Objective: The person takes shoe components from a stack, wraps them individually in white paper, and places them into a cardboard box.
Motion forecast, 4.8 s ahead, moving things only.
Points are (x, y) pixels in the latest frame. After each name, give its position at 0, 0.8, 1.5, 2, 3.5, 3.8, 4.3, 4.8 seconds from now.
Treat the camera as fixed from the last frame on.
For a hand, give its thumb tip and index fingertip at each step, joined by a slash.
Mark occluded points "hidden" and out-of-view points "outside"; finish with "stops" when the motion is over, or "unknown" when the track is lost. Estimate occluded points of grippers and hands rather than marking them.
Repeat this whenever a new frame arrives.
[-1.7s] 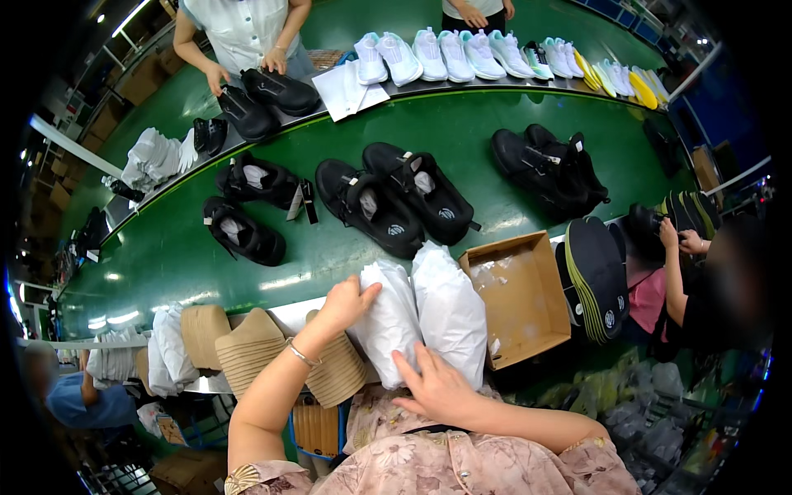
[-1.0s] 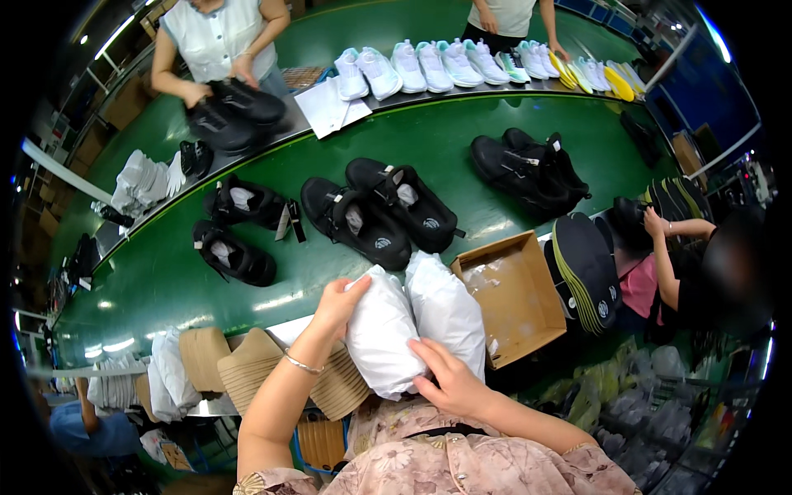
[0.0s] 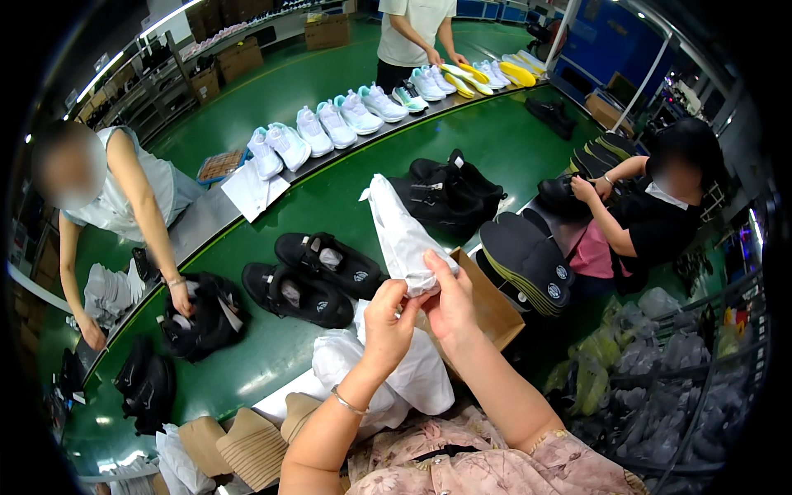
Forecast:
white paper-wrapped shoe insert: (402, 241) (405, 256) (402, 276) (441, 241) hidden hidden (413, 220) (413, 220)
black shoe: (436, 208) (436, 208) (436, 208) (436, 208) (405, 217) (405, 220) (413, 222) (416, 222)
left hand: (420, 298)/(415, 288) (420, 312)/(427, 301) (376, 237)/(397, 243) (432, 201)/(413, 221) (396, 217)/(398, 209) (398, 219)/(399, 211) (404, 215)/(389, 203) (373, 311)/(362, 303)
right hand: (432, 254)/(431, 257) (433, 277)/(452, 259) (420, 301)/(442, 275) (462, 250)/(471, 240) (416, 233)/(414, 223) (404, 233)/(402, 223) (446, 195)/(442, 180) (447, 416)/(450, 369)

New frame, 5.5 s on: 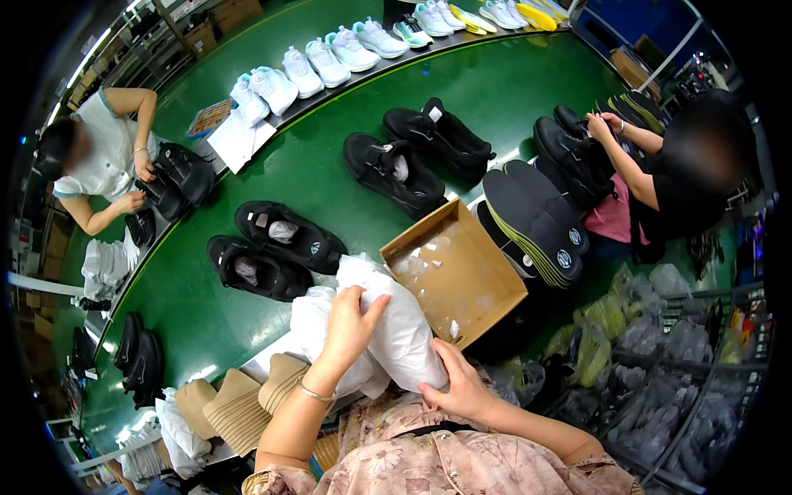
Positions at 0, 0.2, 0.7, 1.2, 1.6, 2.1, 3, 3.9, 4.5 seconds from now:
white paper-wrapped shoe insert: (396, 324) (403, 325) (432, 260) (437, 219) (455, 205) (473, 149) (426, 152) (422, 145) (422, 145)
black shoe: (438, 139) (438, 139) (438, 139) (438, 139) (438, 139) (438, 139) (419, 144) (415, 156) (417, 154)
left hand: (382, 299)/(363, 294) (378, 281)/(380, 286) (369, 187)/(385, 200) (396, 178)/(442, 189) (424, 165)/(436, 184) (421, 134)/(398, 133) (414, 136)/(402, 134) (405, 140)/(393, 140) (378, 148)/(373, 134)
right hand: (424, 387)/(436, 342) (428, 389)/(453, 338) (448, 312)/(483, 274) (441, 282)/(483, 247) (469, 230)/(493, 211) (487, 165)/(501, 146) (435, 167)/(440, 146) (452, 145)/(448, 129) (522, 364)/(519, 337)

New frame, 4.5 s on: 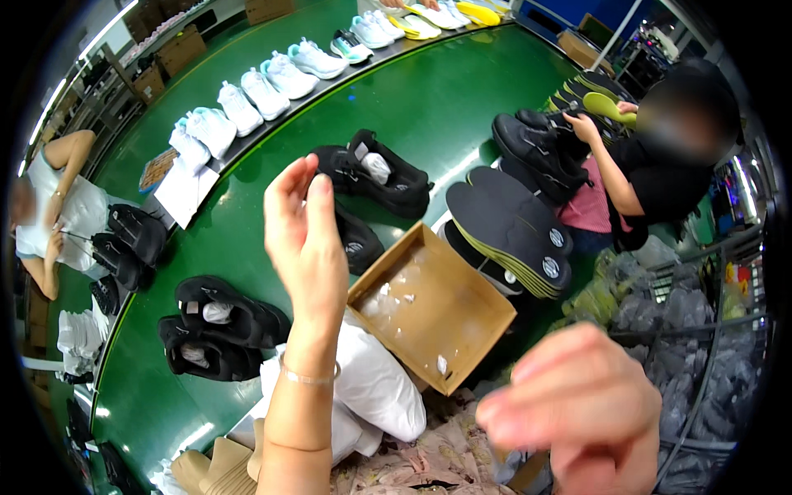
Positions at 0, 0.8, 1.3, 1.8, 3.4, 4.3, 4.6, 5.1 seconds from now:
left hand: (314, 184)/(308, 167) (412, 393)/(402, 344) (399, 473)/(397, 468) (353, 467)/(349, 467) (369, 418)/(362, 414) (398, 449)/(399, 436) stops

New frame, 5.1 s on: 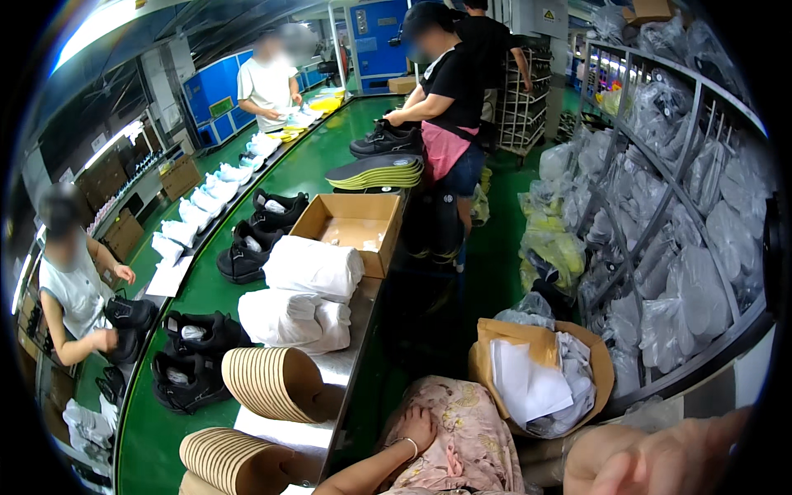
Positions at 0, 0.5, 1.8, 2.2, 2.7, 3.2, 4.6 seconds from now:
left hand: (435, 423)/(425, 411) (434, 423)/(425, 411) (433, 424)/(424, 412) (434, 424)/(425, 412) (433, 424)/(423, 411) (432, 421)/(424, 411) (279, 373)/(274, 357)

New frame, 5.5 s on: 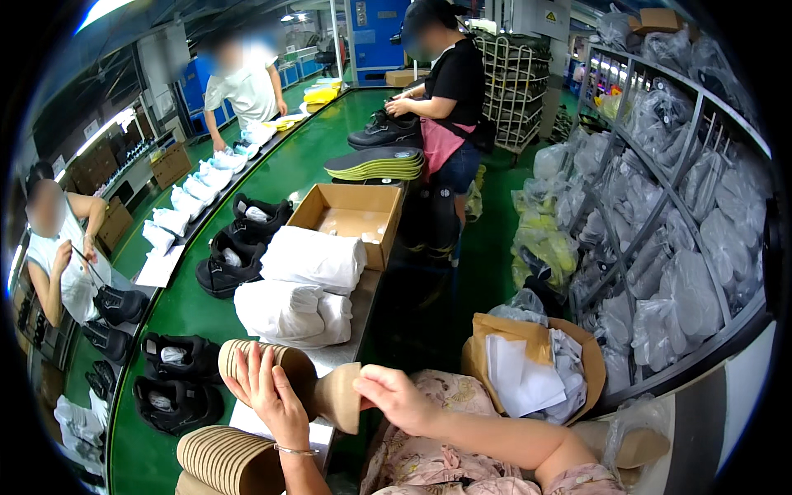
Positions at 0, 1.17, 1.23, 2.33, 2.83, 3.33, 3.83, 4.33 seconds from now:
brown cardboard shoe insert: (339, 396) (437, 407) (440, 407) (433, 400) (438, 395) (432, 360) (430, 351) (421, 341)
white paper sheet: (520, 376) (520, 376) (520, 376) (524, 347) (526, 336) (489, 366) (476, 371) (476, 363)
left hand: (275, 369)/(269, 352) (407, 392)/(421, 392) (410, 393)/(424, 393) (407, 390)/(420, 391) (427, 387)/(433, 389) (431, 373)/(436, 375) (428, 370)/(439, 369) (416, 361)/(425, 359)
right hand: (354, 382)/(352, 394) (526, 370)/(521, 371) (512, 377)/(510, 378) (492, 390)/(495, 389) (481, 379)/(483, 373) (434, 429)/(432, 420) (460, 375)/(465, 351) (444, 380)/(444, 352)

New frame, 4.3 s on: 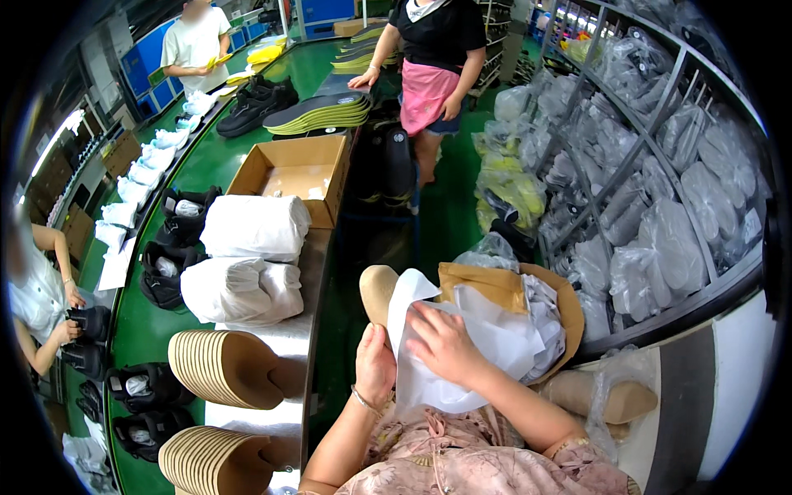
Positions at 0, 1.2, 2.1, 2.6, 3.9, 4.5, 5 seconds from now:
brown cardboard shoe insert: (384, 303) (394, 301) (367, 292) (369, 293) (393, 278) (415, 312) (425, 329)
white paper sheet: (439, 346) (440, 336) (398, 347) (402, 347) (408, 297) (432, 334) (436, 354)
left hand: (380, 326)/(390, 322) (414, 352)/(420, 338) (263, 262)/(250, 254) (274, 269)/(261, 260) (407, 350)/(392, 330) (411, 330)/(411, 318) (384, 334)/(434, 326)
right hand: (413, 344)/(410, 314) (409, 342)/(411, 282) (372, 325)/(372, 271) (377, 321)/(381, 269) (391, 299)/(419, 222) (460, 307)/(447, 304) (467, 326)/(450, 320)

